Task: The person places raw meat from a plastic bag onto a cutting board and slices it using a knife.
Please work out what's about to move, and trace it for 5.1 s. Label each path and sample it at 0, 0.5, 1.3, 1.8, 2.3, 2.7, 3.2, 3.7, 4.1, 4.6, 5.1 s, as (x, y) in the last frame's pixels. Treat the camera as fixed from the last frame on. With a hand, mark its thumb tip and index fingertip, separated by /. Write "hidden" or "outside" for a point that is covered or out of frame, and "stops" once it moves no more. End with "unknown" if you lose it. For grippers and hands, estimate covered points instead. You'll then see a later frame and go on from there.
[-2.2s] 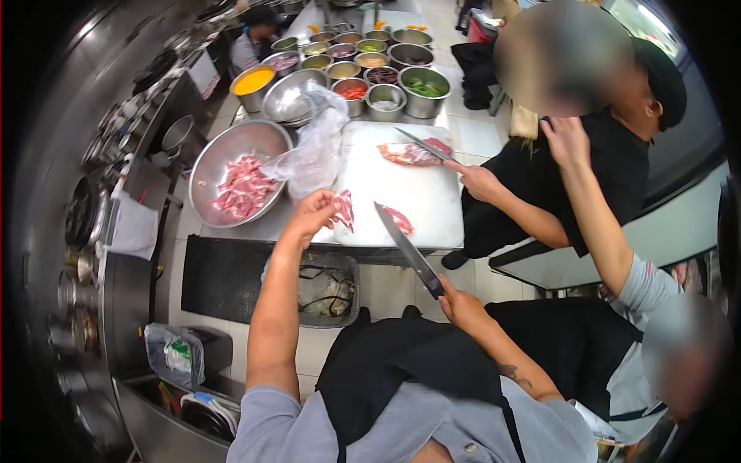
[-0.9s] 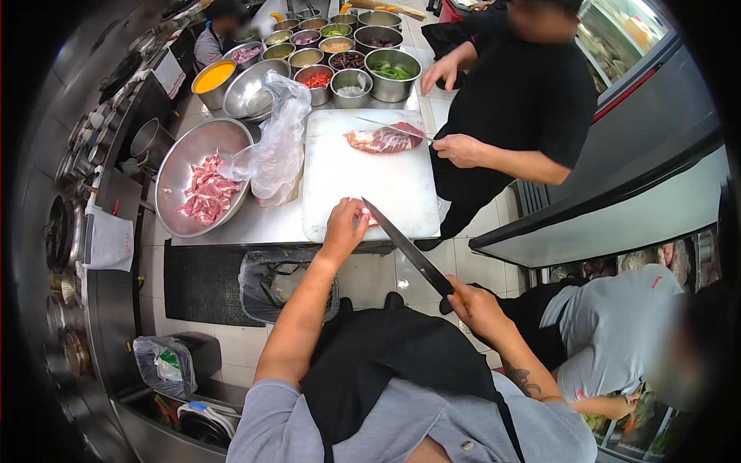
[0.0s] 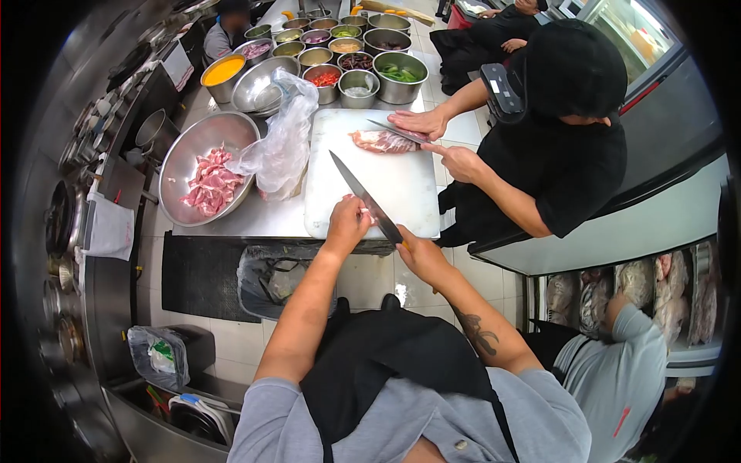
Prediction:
large chef's knife with yellow handle: (373, 206) (404, 251) (362, 202) (386, 234) (376, 220) (366, 209) (375, 221) (374, 220) (407, 255) stops
small chunk of raw meat: (364, 213) (374, 215) (370, 211) (370, 214) (366, 204) (360, 198) (366, 205) stops
left hand: (366, 212)/(363, 209) (364, 209)/(357, 207) (357, 204)/(352, 203) (351, 206)/(344, 204) (357, 208)/(352, 204) (348, 209)/(341, 209) (356, 215)/(351, 211) (356, 218)/(348, 215) (352, 215)/(345, 213) (354, 228)/(351, 222) (347, 220)/(340, 216)
right hand: (399, 248)/(399, 227) (433, 295)/(433, 272) (388, 243)/(389, 224) (416, 276)/(415, 251) (402, 260)/(401, 237) (391, 248)/(391, 227) (402, 257)/(403, 236) (403, 263)/(403, 239) (441, 299)/(438, 276) (443, 299)/(442, 277) (448, 298)/(446, 276)

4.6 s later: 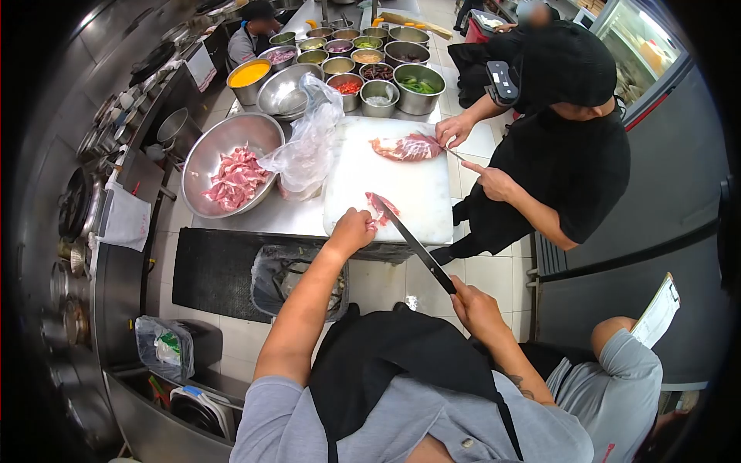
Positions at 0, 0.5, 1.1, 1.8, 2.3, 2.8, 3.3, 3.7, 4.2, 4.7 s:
large chef's knife with yellow handle: (423, 252) (426, 253) (426, 261) (435, 255) (438, 261) stops
small chunk of raw meat: (383, 206) (383, 205) (381, 206) (381, 206) (385, 200) (360, 181) (365, 190) (368, 197) (372, 205) (373, 195)
thin strip of raw meat: (373, 222) (372, 219) (352, 201) (258, 161) hidden hidden hidden hidden hidden hidden
left hand: (371, 229)/(369, 224) (365, 222)/(358, 218) (351, 206)/(349, 205) (260, 156)/(257, 149) (392, 212)/(392, 208) (365, 173)/(361, 176) (382, 229)/(379, 210) (373, 206)/(371, 203) (364, 216)/(351, 199) (372, 187)/(373, 188)

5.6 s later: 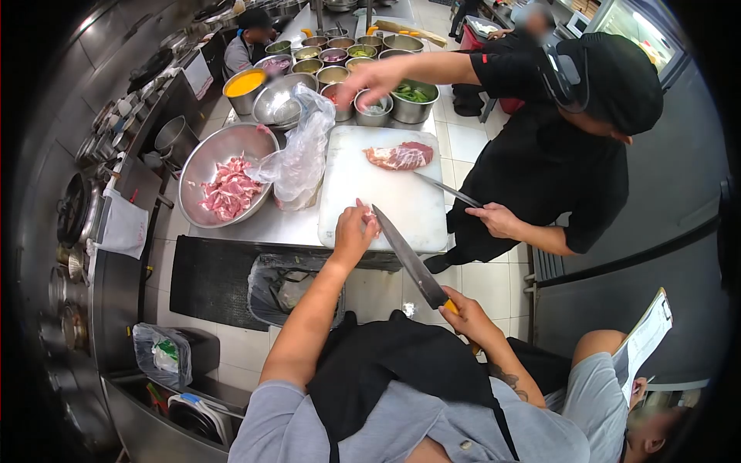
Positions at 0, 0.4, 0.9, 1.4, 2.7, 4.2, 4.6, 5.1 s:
large chef's knife with yellow handle: (417, 269) (414, 268) (381, 219) (400, 252) (399, 252) (424, 242) (410, 259) (416, 269)
small chunk of raw meat: (369, 216) (368, 218) (364, 214) (364, 213) (343, 206) hidden (365, 216) (365, 212)
left hand: (371, 223)/(369, 212) (370, 225)/(368, 216) (368, 223)/(367, 214) (369, 223)/(368, 215) (342, 205)/(342, 207) (374, 210)/(366, 200) (367, 225)/(365, 218) (372, 225)/(370, 221)
right hand: (440, 311)/(442, 290) (439, 308)/(440, 286) (392, 246)/(395, 230) (422, 289)/(418, 270) (422, 285)/(418, 265) (438, 286)/(442, 268) (431, 295)/(429, 278) (439, 305)/(435, 288)

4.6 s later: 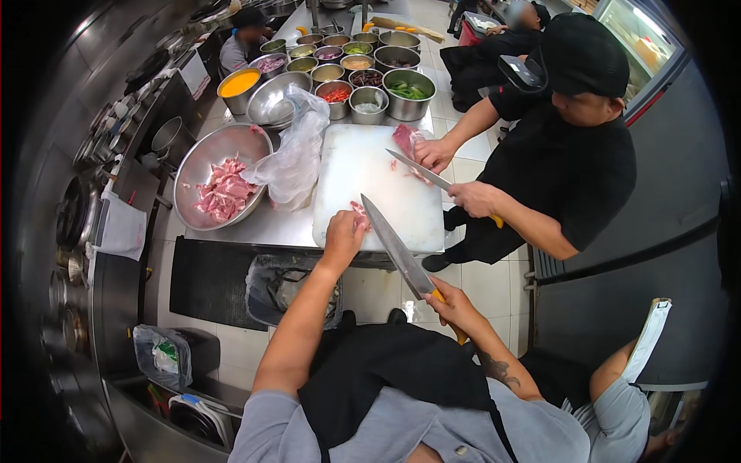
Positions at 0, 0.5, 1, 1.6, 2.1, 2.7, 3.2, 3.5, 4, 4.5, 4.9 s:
large chef's knife with yellow handle: (405, 260) (412, 270) (414, 266) (414, 274) (411, 272) (389, 243) (402, 265) (385, 237) (398, 260) (408, 265) (414, 270)
left hand: (362, 225)/(360, 219) (367, 226)/(365, 221) (365, 231)/(366, 225) (363, 230)/(362, 224) (365, 227)/(362, 222) (364, 225)/(362, 221) (361, 212)/(359, 216) (359, 211)/(360, 216) (348, 213)/(344, 209) (332, 208)/(328, 206) (350, 213)/(347, 210)
right hand: (427, 297)/(425, 279) (435, 307)/(431, 290) (436, 307)/(435, 289) (438, 313)/(438, 295) (435, 311)/(433, 292) (405, 278)/(403, 259) (423, 302)/(422, 286) (398, 269)/(398, 252) (421, 296)/(418, 276) (437, 300)/(436, 278) (444, 308)/(443, 286)

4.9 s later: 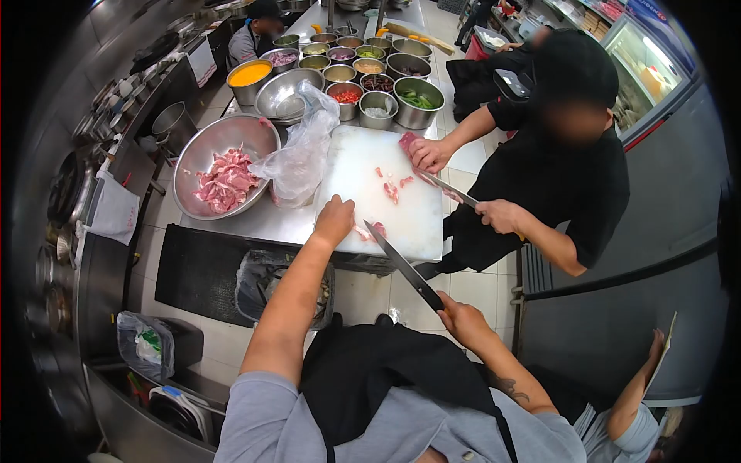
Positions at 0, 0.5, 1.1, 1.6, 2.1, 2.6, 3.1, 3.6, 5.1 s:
large chef's knife with yellow handle: (413, 275) (403, 251) (425, 274) (433, 274) (414, 272) (418, 273) (413, 274) (401, 270) (414, 276)
small chunk of raw meat: (377, 230) (377, 230) (377, 230) (366, 204) (358, 210) (354, 188) (356, 211) (356, 210) (370, 233)
left hand: (352, 215)/(349, 211) (358, 232)/(355, 227) (352, 210)/(349, 209) (367, 210)/(363, 218) (360, 218)/(349, 213) (361, 196)/(353, 198) (352, 223)/(348, 217) (359, 223)/(358, 215) (341, 208)/(343, 205)
right hand: (441, 314)/(440, 293) (427, 297)/(430, 273) (447, 320)/(451, 297) (447, 318)/(452, 297) (432, 315)/(434, 295) (432, 314)/(434, 298) (429, 312)/(429, 294) (419, 304)/(415, 288) (432, 311)/(427, 298)

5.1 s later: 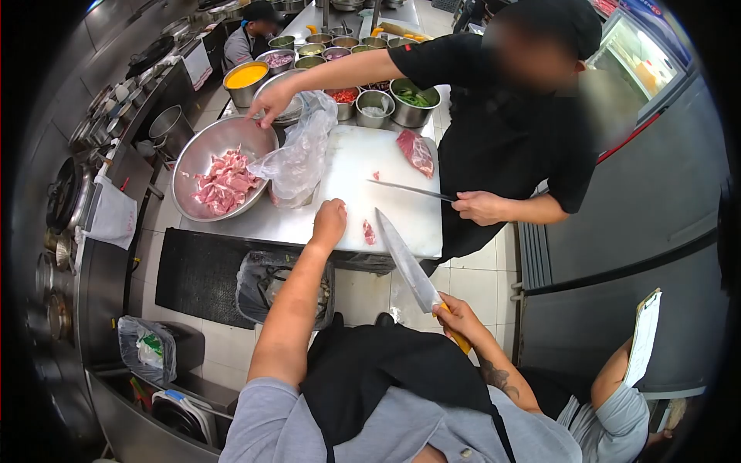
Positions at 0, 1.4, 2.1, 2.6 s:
left hand: (341, 207)/(342, 204) (329, 208)/(331, 201) (301, 201)/(304, 200) (300, 208)/(298, 199)

